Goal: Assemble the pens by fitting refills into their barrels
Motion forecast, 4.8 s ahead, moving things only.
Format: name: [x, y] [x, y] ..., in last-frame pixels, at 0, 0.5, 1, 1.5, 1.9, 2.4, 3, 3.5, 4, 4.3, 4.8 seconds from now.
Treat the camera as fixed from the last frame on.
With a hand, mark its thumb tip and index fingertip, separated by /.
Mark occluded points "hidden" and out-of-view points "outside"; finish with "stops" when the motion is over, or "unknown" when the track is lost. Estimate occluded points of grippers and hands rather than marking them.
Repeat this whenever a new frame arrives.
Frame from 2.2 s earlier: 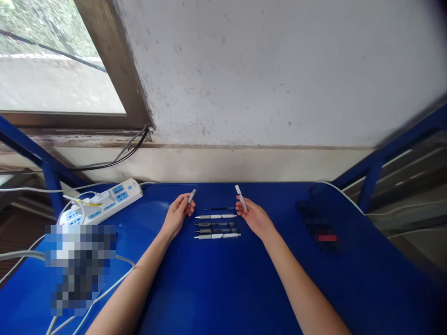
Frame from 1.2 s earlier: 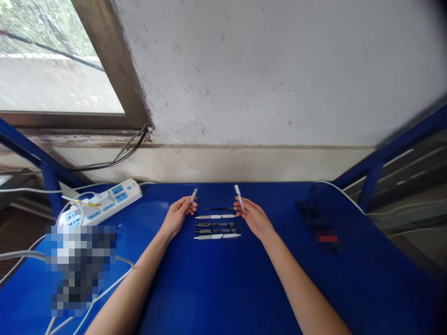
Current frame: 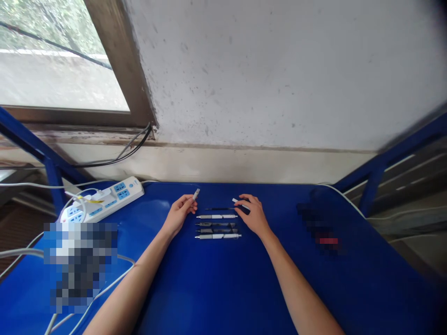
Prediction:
white pen barrel: [240, 204] [239, 203] [240, 202] [240, 202] [239, 202] [239, 201] [241, 203] [231, 203] [227, 203] [222, 206] [223, 204]
grey pen grip section: [196, 195] [197, 194] [199, 197] [201, 199] [202, 200] [205, 205] [199, 201] [202, 201] [204, 206] [202, 207] [205, 203]
thin dark pen refill: [219, 208] [219, 208] [227, 196] [222, 200] [220, 201] [218, 207] [210, 199] [213, 200] [214, 204] hidden hidden
left hand: [195, 199]/[197, 199] [195, 198]/[198, 198] [198, 201]/[198, 200] [199, 203]/[198, 200] [199, 204]/[199, 201] [201, 205]/[202, 208] [198, 203]/[198, 200] [198, 202]/[199, 201] [201, 203]/[198, 213] [198, 201]/[198, 215] [200, 202]/[201, 205]
right hand: [237, 207]/[235, 206] [235, 207]/[234, 208] [245, 200]/[242, 201] [238, 203]/[237, 207] [238, 204]/[237, 206] [232, 206]/[231, 210] [246, 205]/[246, 204] [240, 203]/[235, 204] [241, 202]/[236, 200] [235, 207]/[229, 202] [236, 206]/[230, 202]

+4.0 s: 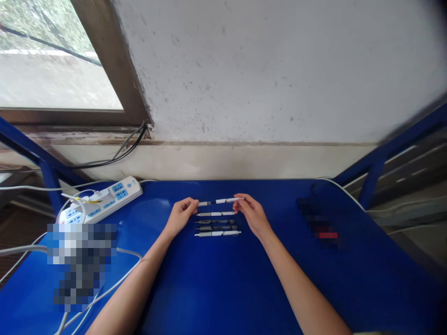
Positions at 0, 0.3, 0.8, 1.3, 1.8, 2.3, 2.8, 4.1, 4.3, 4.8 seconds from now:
left hand: [199, 201]/[197, 211] [197, 199]/[197, 213] [198, 200]/[200, 203] [199, 201]/[201, 204] [202, 205]/[201, 204] [200, 201]/[201, 206] [201, 203]/[199, 211] [200, 203]/[200, 205] [200, 204]/[201, 201] [201, 204]/[203, 203]

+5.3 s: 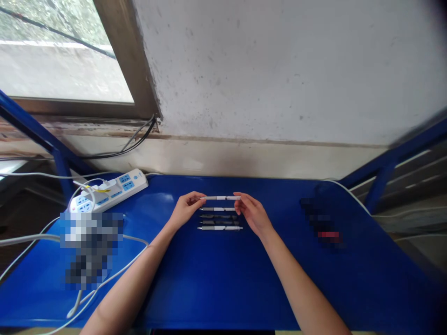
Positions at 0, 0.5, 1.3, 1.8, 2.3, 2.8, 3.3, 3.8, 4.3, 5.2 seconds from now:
white pen barrel: [225, 209] [225, 209] [225, 209] [225, 209] [225, 209] [225, 210] [226, 202] [227, 201] [227, 201] [241, 197]
grey pen grip section: [207, 208] [207, 208] [207, 208] [207, 208] [207, 208] [209, 209] [210, 201] [210, 201] [209, 200] [207, 199]
left hand: [206, 200]/[206, 199] [203, 201]/[207, 198] [199, 201]/[202, 200] [200, 200]/[204, 193] [203, 202]/[206, 202] [208, 208]/[208, 210] [207, 201]/[208, 201] [207, 201]/[208, 202] [208, 202]/[208, 199] [205, 199]/[205, 199]
right hand: [242, 196]/[235, 194] [237, 201]/[234, 197] [240, 203]/[235, 201] [240, 202]/[237, 195] [239, 203]/[236, 198] [233, 209]/[231, 209] [237, 199]/[232, 201] [237, 199]/[233, 200] [238, 199]/[233, 200] [250, 196]/[247, 196]

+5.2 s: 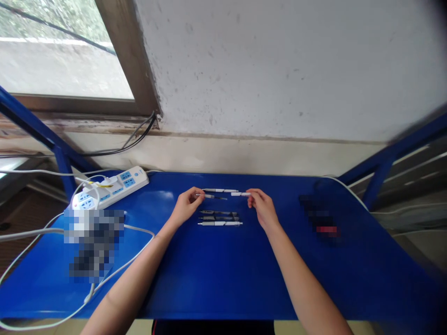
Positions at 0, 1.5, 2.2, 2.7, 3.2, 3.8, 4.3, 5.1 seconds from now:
white pen barrel: [241, 194] [247, 187] [242, 190] stops
grey pen grip section: [207, 195] [202, 187] [200, 185] [201, 187] [204, 190] [206, 193] [207, 194] [211, 200]
thin dark pen refill: [219, 197] [227, 202] [227, 202] [227, 202] [227, 202] [228, 195] [225, 197] [222, 202]
left hand: [206, 196]/[205, 195] [202, 192]/[205, 187] [199, 190]/[203, 189] [198, 188]/[200, 190] [202, 192]/[202, 193] [205, 195]/[203, 196] [206, 195]/[205, 195] [211, 202]/[211, 200]
right hand: [250, 192]/[247, 193] [249, 189]/[243, 189] [243, 194]/[240, 193] [249, 194]/[248, 196] [241, 200]/[238, 199] [238, 198]/[235, 201] [235, 200]/[233, 203] [229, 203]/[225, 197]

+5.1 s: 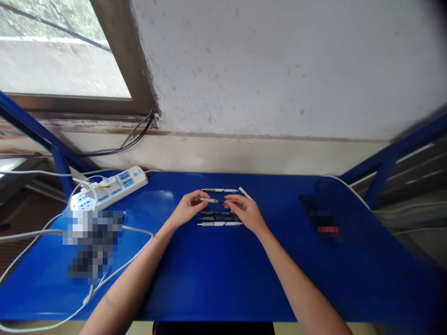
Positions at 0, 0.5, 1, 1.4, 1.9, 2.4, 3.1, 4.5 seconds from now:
white pen barrel: [244, 193] [246, 195] [238, 192] [230, 198] [223, 199] [225, 197] stops
grey pen grip section: [210, 200] [204, 194] [200, 191] [207, 195] [206, 198] [208, 196] stops
thin dark pen refill: [221, 202] [216, 194] [214, 190] [216, 197] hidden hidden hidden hidden
left hand: [210, 202]/[210, 200] [201, 190]/[199, 200] [200, 191]/[200, 189] [205, 195]/[206, 194] [203, 192]/[202, 203] [204, 192]/[206, 196] [206, 196]/[205, 196] [207, 197]/[207, 198]
right hand: [228, 203]/[224, 197] [249, 198]/[251, 197] [246, 191]/[241, 193] [238, 195]/[233, 196] [235, 198]/[229, 196] [237, 197]/[231, 195] stops

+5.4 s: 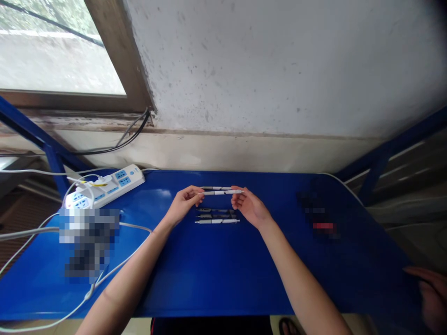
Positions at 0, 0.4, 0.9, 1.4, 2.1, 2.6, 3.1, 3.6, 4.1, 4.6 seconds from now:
black pen: [215, 210] [215, 210] [215, 210] [215, 210] [215, 210] [216, 210] [217, 202] [217, 198] stops
left hand: [204, 195]/[204, 192] [204, 196]/[204, 193] [205, 197]/[205, 196] [199, 199]/[202, 198] [197, 197]/[201, 192] [209, 209]/[209, 208] [209, 204]/[210, 200] [206, 197]/[206, 202] [207, 199]/[206, 199] [204, 194]/[203, 206]
right hand: [244, 188]/[232, 188] [244, 187]/[233, 189] [240, 190]/[232, 190] [233, 200]/[230, 198] [235, 197]/[233, 191] [226, 208]/[226, 208] [229, 202]/[228, 205] [231, 196]/[227, 195] stops

